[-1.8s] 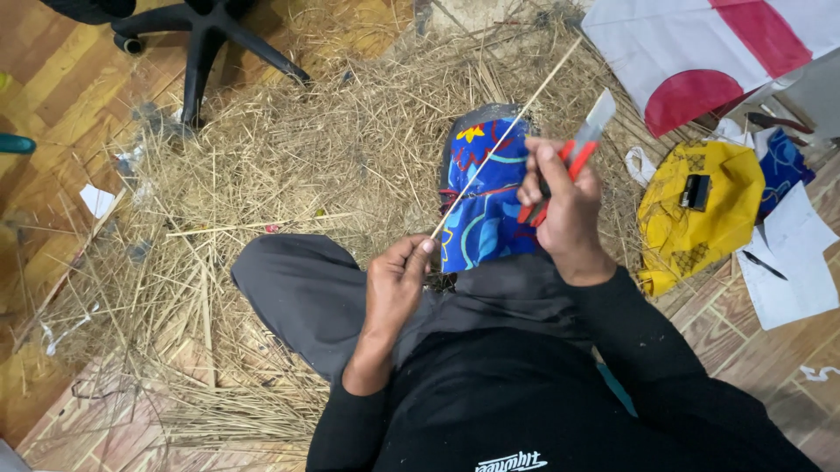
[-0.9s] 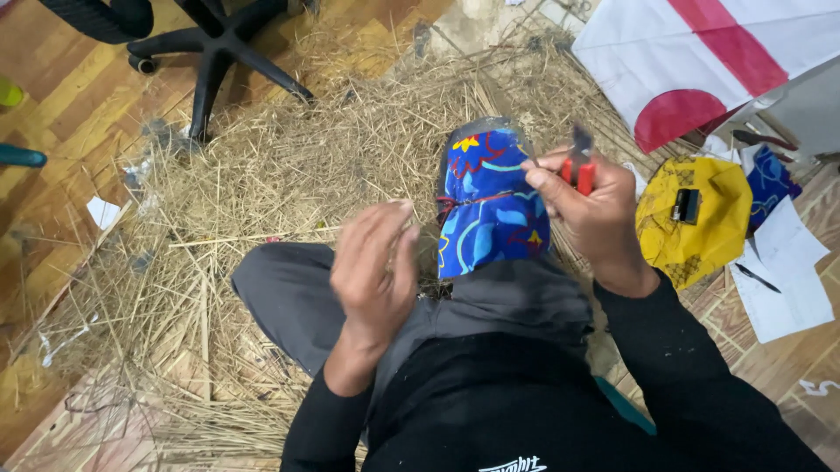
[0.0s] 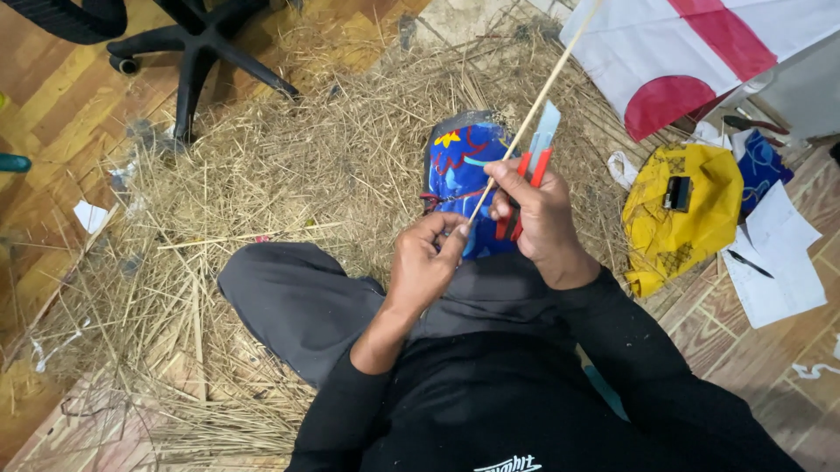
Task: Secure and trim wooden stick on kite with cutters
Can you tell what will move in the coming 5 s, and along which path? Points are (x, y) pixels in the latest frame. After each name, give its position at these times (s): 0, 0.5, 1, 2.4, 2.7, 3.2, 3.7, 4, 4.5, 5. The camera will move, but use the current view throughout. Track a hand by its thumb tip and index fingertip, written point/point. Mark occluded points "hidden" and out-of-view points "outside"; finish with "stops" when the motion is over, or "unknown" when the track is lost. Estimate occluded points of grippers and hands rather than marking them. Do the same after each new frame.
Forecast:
thin bamboo stick: (541, 100) (552, 100) (453, 188) (452, 198) (451, 200) (451, 201) (446, 213) (444, 218) stops
red utility knife: (530, 170) (533, 169) (495, 186) (490, 194) (491, 196) (487, 212) (511, 155) (510, 161) (482, 209) (483, 199)
left hand: (461, 233)/(468, 226) (462, 219)/(469, 219) (450, 191)/(457, 193) (442, 213)/(451, 217) (441, 215)/(449, 218) (439, 219)/(448, 223) (438, 227)/(445, 230) (436, 231)/(443, 234) stops
right hand: (493, 166)/(489, 169) (499, 160)/(501, 164) (484, 192)/(477, 168) (473, 207)/(466, 198) (474, 211)/(467, 193) (470, 227)/(462, 210) (496, 169)/(490, 152) (495, 174)/(486, 156) (469, 223)/(456, 210) (468, 210)/(466, 203)

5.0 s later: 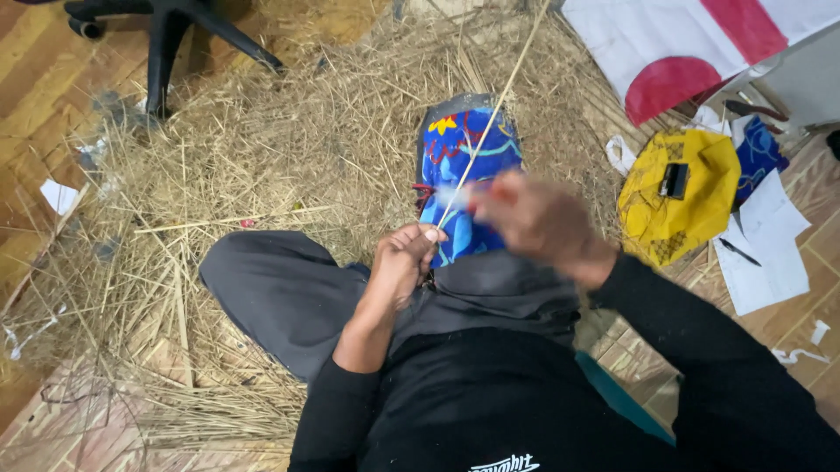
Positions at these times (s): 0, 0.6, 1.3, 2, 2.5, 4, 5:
thin bamboo stick: (445, 215) (441, 201) (433, 208) (431, 215) (430, 216) (427, 239) (416, 249)
red utility knife: (491, 197) (510, 159) (504, 175) (512, 162) (522, 148) (537, 131) (503, 162)
left hand: (434, 229)/(442, 232) (441, 206)/(443, 208) (430, 215)/(436, 216) (422, 226)/(428, 225) (437, 222)/(432, 222) (435, 231)/(436, 232) (434, 221)/(437, 221)
right hand: (475, 209)/(472, 201) (492, 173)/(483, 147) (492, 189)/(480, 167) (492, 169)/(500, 160) (501, 158)/(493, 134) (515, 142)/(515, 122) (491, 170)/(487, 167)

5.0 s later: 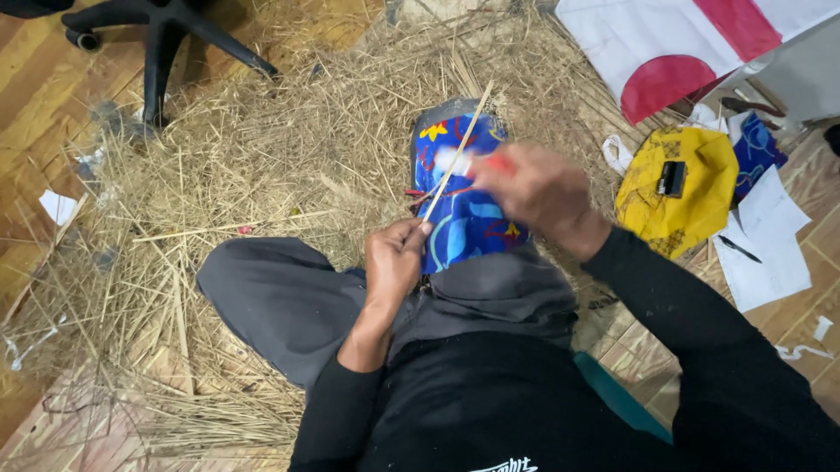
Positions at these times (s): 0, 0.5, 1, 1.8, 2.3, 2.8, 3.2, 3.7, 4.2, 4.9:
thin bamboo stick: (409, 253) (413, 260) (421, 259) (447, 223) (443, 231) (442, 207) (440, 206) (437, 213) (436, 209) (432, 218)
red utility knife: (493, 165) (547, 125) (498, 190) (540, 152) (536, 147) (499, 196) (493, 193) (528, 132) (485, 194) (506, 153)
left hand: (427, 225)/(430, 225) (425, 237)/(434, 237) (427, 247)/(439, 248) (426, 251)/(426, 243) (432, 245)/(441, 249) (448, 199)/(456, 211) (447, 196)/(453, 207) (442, 208)/(449, 214) (440, 208)/(447, 214) (437, 213)/(443, 216)
right hand: (481, 174)/(478, 171) (530, 132)/(534, 114) (465, 194)/(458, 186) (509, 153)/(501, 148) (512, 138)/(504, 142) (485, 207)/(470, 183) (477, 208)/(459, 187) (515, 147)/(506, 126) (472, 209)/(455, 192) (492, 163)/(477, 144)

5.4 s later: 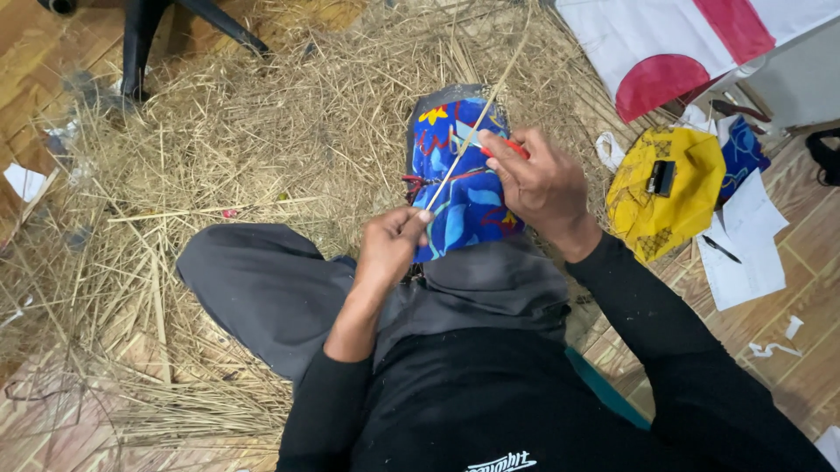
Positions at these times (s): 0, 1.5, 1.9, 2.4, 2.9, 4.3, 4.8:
thin bamboo stick: (421, 220) (420, 234) (413, 240) (416, 236) (426, 212) (418, 232) (417, 230)
red utility knife: (508, 148) (537, 138) (558, 130) (520, 153) (488, 180) (505, 138) (484, 177)
left hand: (424, 215)/(430, 221) (429, 212)/(437, 216) (432, 221)/(434, 217) (430, 211)/(436, 214) (441, 188)/(445, 192) (431, 206)/(435, 217) (433, 206)/(435, 214)
right hand: (493, 160)/(481, 135) (536, 135)/(526, 115) (545, 118)/(535, 106) (515, 157)/(509, 131) (471, 194)/(455, 174) (487, 151)/(477, 132) (463, 188)/(458, 174)

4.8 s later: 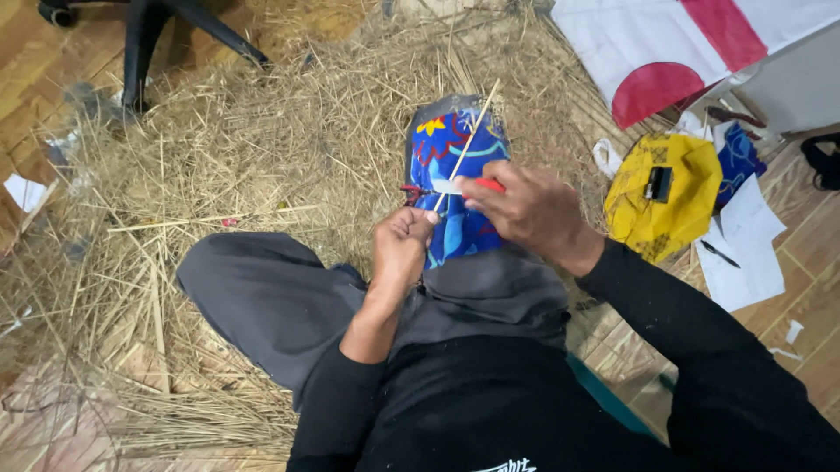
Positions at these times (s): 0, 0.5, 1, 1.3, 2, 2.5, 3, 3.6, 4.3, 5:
thin bamboo stick: (420, 240) (422, 243) (423, 245) (434, 211) (429, 219) (436, 202) (436, 201) (432, 208) (429, 209) (431, 228)
red utility knife: (487, 187) (520, 120) (523, 130) (495, 168) (514, 137) (498, 157) (483, 181) (503, 136) (479, 181) (510, 133)
left hand: (435, 216)/(438, 224) (433, 217)/(430, 238) (435, 222)/(438, 231) (447, 187)/(449, 195) (437, 208)/(442, 216) (439, 194)/(445, 201) (440, 194)/(443, 199) (438, 200)/(443, 207) (432, 202)/(437, 208) (437, 200)/(430, 221)
right hand: (466, 199)/(461, 185) (512, 121)/(508, 96) (513, 134)/(505, 115) (485, 180)/(470, 160) (503, 150)/(490, 135) (484, 163)/(480, 154) (471, 195)/(461, 183) (490, 150)/(487, 143) (471, 196)/(460, 188) (489, 146)/(474, 127)

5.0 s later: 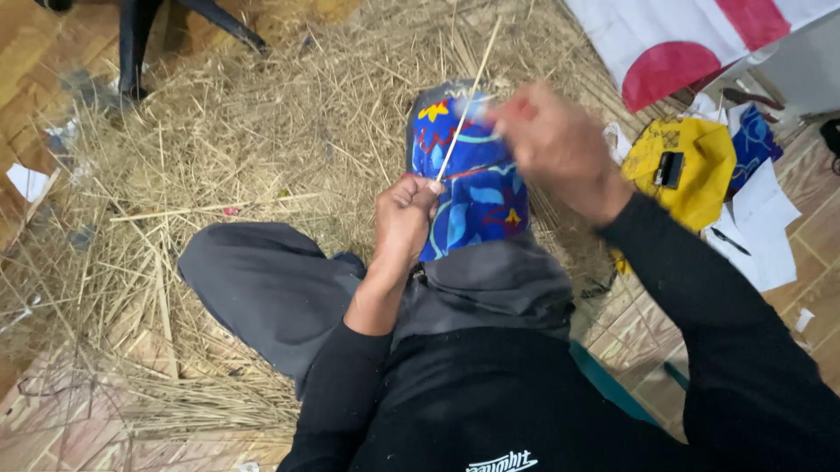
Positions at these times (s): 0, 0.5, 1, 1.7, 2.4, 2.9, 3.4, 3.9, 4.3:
thin bamboo stick: (433, 212) (430, 201) (425, 212) (418, 224) (417, 230) (423, 221) (426, 238) (434, 267) (433, 249)
red utility knife: (514, 111) (486, 161) (491, 138) (494, 140) (492, 153) (556, 78) (530, 144) (562, 184) (552, 157)
left hand: (439, 183)/(432, 206) (432, 191)/(438, 198) (429, 201)/(436, 208) (425, 208)/(430, 215) (427, 211)/(433, 217) (430, 208)/(438, 210) (445, 218)/(450, 213) (467, 243)/(468, 242) (452, 222)/(453, 222)
right hand: (493, 126)/(476, 106) (476, 175)/(468, 174) (476, 150)/(469, 144) (468, 154)/(475, 145) (485, 168)/(467, 156) (528, 81)/(532, 65) (502, 144)/(492, 141) (530, 185)/(514, 174) (553, 163)/(539, 140)

